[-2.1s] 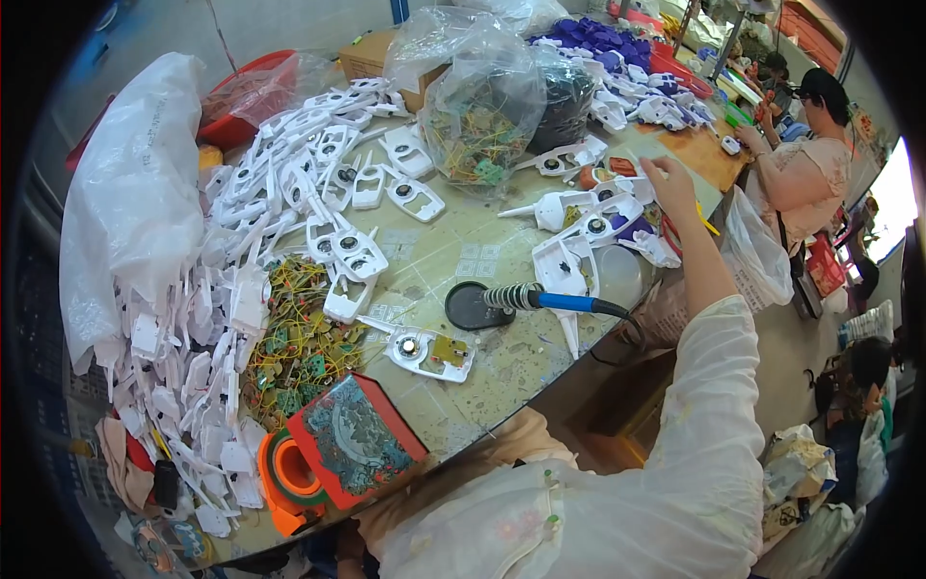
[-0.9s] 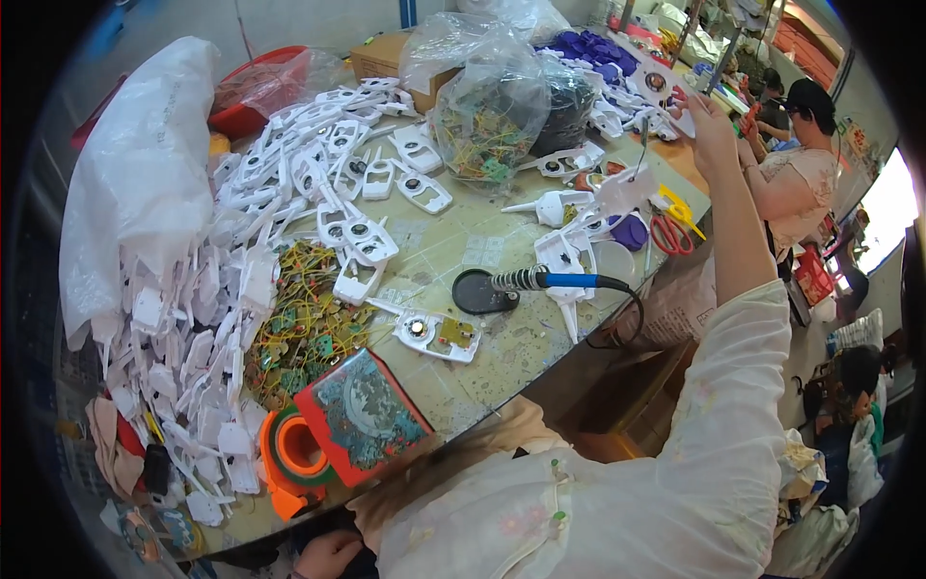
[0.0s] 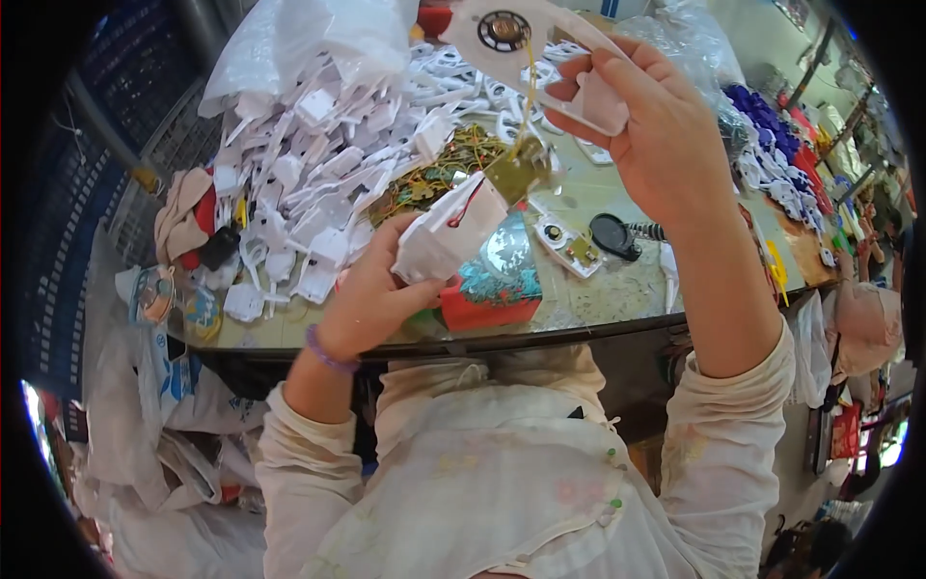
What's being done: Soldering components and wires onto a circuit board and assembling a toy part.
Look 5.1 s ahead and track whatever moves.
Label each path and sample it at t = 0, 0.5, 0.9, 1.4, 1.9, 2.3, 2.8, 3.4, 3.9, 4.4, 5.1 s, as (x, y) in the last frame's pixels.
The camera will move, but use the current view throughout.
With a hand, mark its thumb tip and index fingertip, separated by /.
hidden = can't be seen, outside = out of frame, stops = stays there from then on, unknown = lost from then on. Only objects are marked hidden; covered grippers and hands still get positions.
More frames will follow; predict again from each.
white toy front shell with speaker: (538, 55) (493, 207) (485, 230) (483, 217) stops
white toy back shell: (449, 232) (404, 287) (410, 292) (416, 263) stops
small green circuit board: (518, 168) (481, 266) (476, 284) (479, 283) (480, 277) (486, 277) (484, 274) (482, 271) (486, 272) (492, 276) (497, 274)
red and black wires: (469, 203) (443, 287) (445, 289) (456, 292) (456, 282) (455, 285) (454, 288) (452, 293) (466, 300) (470, 296) (476, 290)
left hand: (439, 284)/(426, 217) (364, 285)/(389, 256) (419, 288)/(427, 266) (440, 305)/(447, 288) (444, 302)/(445, 284) (444, 300)/(446, 283) (454, 312)/(461, 296) (446, 305)/(442, 289) (455, 313)/(452, 297) (466, 306)/(466, 292) (467, 303)/(465, 294)
right hand: (605, 52)/(579, 44) (532, 197)/(522, 190) (522, 228)/(525, 214) (476, 323)/(489, 286) (496, 291)/(503, 260) (500, 267)/(487, 253) (493, 270)/(487, 255) (485, 296)/(482, 275) (492, 296)/(486, 273) (501, 290)/(499, 264) unknown

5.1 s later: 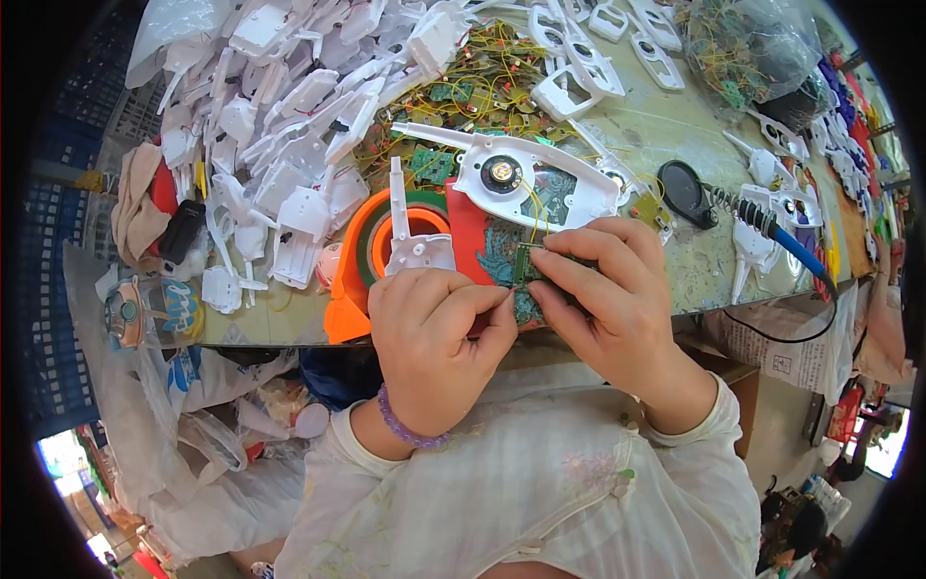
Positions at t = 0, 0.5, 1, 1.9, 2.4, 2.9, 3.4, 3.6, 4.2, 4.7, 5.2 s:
blue-handled soldering iron: (771, 229) (771, 229) (771, 229) (771, 229) (771, 229) (771, 229) (771, 229) (770, 229) (667, 395) (626, 393) (625, 388)

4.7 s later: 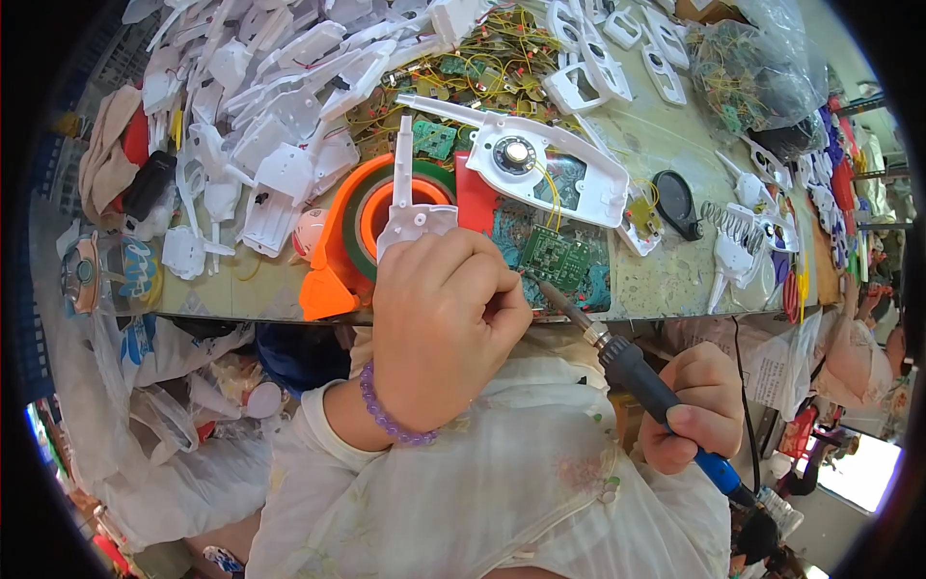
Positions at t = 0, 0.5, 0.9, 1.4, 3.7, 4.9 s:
blue-handled soldering iron: (645, 388) (645, 382) (648, 370) (643, 367) (699, 380) (656, 346)
red and black wires: (518, 272) hidden hidden hidden (495, 280) (495, 280)
left hand: (499, 286)/(498, 286) (499, 289)/(494, 290) (500, 291)/(494, 292) (502, 290)/(495, 291) (493, 324)/(502, 316) (505, 322)/(513, 318)
right hand: (665, 465)/(674, 417) (674, 460)/(681, 409) (679, 457)/(683, 403) (673, 457)/(678, 405) (714, 423)/(708, 378) (712, 406)/(706, 361)

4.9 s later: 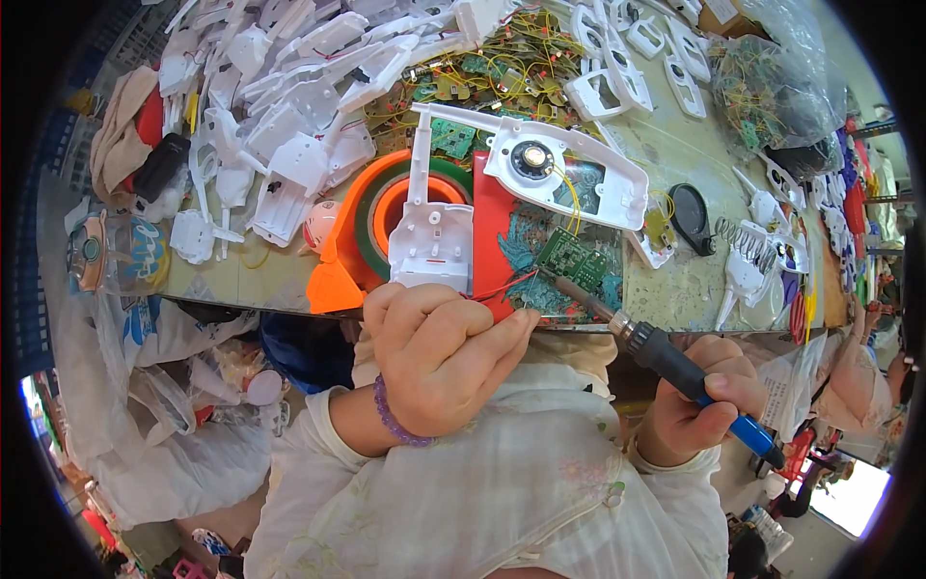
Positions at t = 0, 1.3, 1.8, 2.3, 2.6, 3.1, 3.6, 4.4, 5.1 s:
blue-handled soldering iron: (671, 365) (673, 368) (677, 372) (669, 370) (669, 369) (674, 378) (670, 372) (669, 371) (734, 371)
right hand: (716, 425)/(713, 379) (717, 434)/(715, 383) (729, 437)/(723, 385) (711, 429)/(704, 385) (707, 431)/(704, 391) (715, 453)/(716, 399) (710, 436)/(707, 391) (709, 435)/(704, 394) (768, 434)/(763, 399)

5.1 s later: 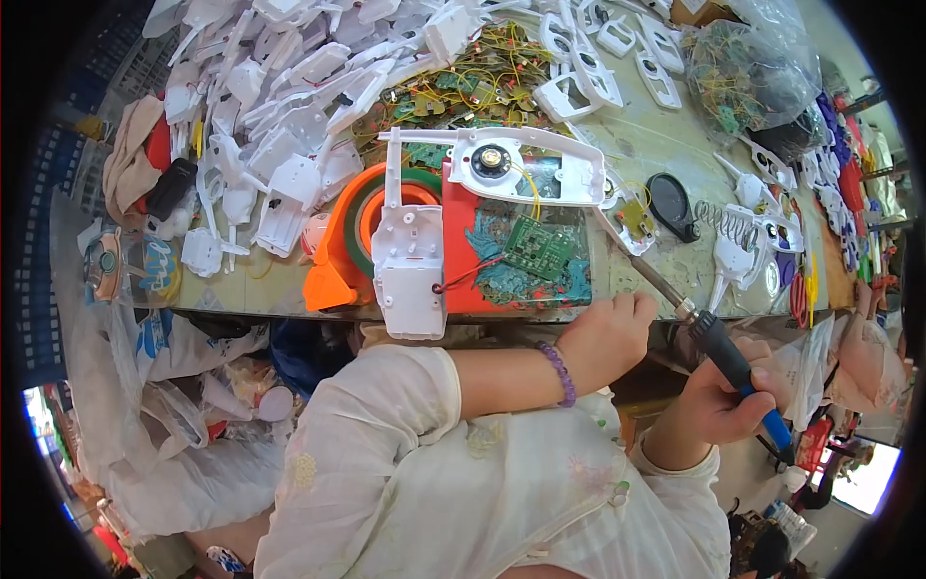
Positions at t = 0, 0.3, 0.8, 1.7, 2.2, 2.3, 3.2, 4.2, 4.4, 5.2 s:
blue-handled soldering iron: (721, 347) (728, 340) (587, 188) (567, 194) (683, 314) (666, 335) hidden (651, 228) (606, 208) (592, 213)
red and black wires: (467, 274) (467, 274) (482, 267) (493, 266) (501, 274) (502, 276) (508, 277) (509, 279) (505, 284) (497, 270)
left hand: (629, 339)/(628, 323) (565, 364)/(579, 347) (463, 288)/(465, 267) (480, 281)/(484, 267) (488, 284)/(488, 271) (487, 283)/(489, 273) (484, 289)/(491, 275) (489, 289)/(490, 277) (489, 292)/(491, 277) (486, 280)/(488, 265)
right hand: (764, 410)/(755, 374) (765, 399)/(755, 365) (643, 241)/(628, 191) (625, 257)/(611, 203) (753, 356)/(736, 322) (730, 378)/(716, 341) unknown

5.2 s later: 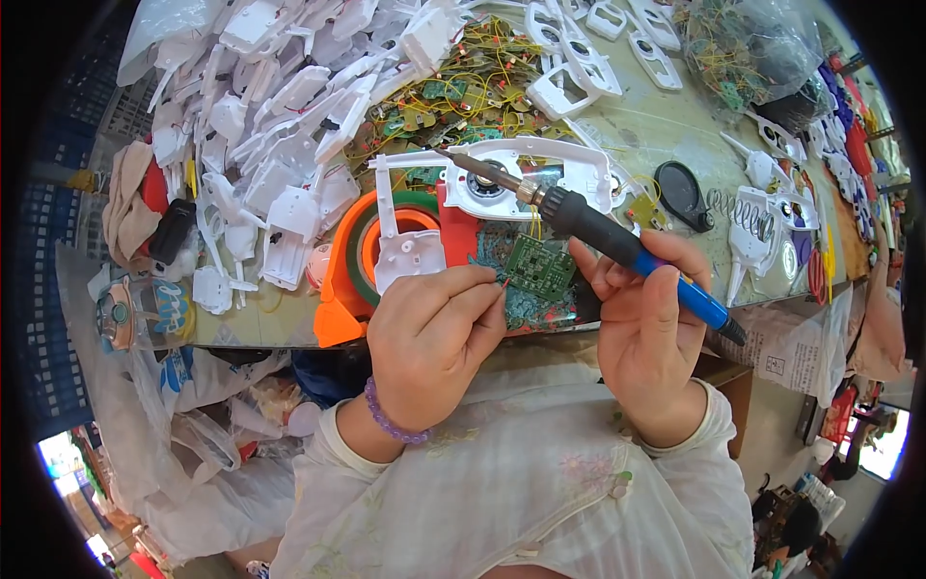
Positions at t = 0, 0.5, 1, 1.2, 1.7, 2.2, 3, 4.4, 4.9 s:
small green circuit board: (540, 269) (535, 267) (535, 267) (535, 267) (535, 267) (535, 267) (535, 267) (537, 290) (538, 289)
blue-handled soldering iron: (593, 229) (626, 236) (673, 356) (659, 357) (655, 354) (651, 356) (677, 332) (701, 376) (660, 389)
red and black wires: (503, 284) (502, 285) (501, 287) (502, 286) (502, 285) (502, 285) (503, 289) (509, 321) (512, 319)
left hand: (491, 302)/(490, 290) (489, 306)/(488, 290) (487, 301)/(487, 294) (487, 299)/(486, 291) (488, 300)/(488, 292) (489, 299)/(489, 291) (489, 304)/(486, 295) (492, 329)/(490, 326) (494, 325)/(494, 319)
right hand: (672, 282)/(649, 231) (698, 290)/(685, 238) (742, 418)/(726, 369) (716, 429)/(712, 376) (717, 424)/(704, 375) (709, 425)/(703, 374) (758, 396)/(740, 347) (776, 429)/(751, 389) (713, 453)/(707, 405)

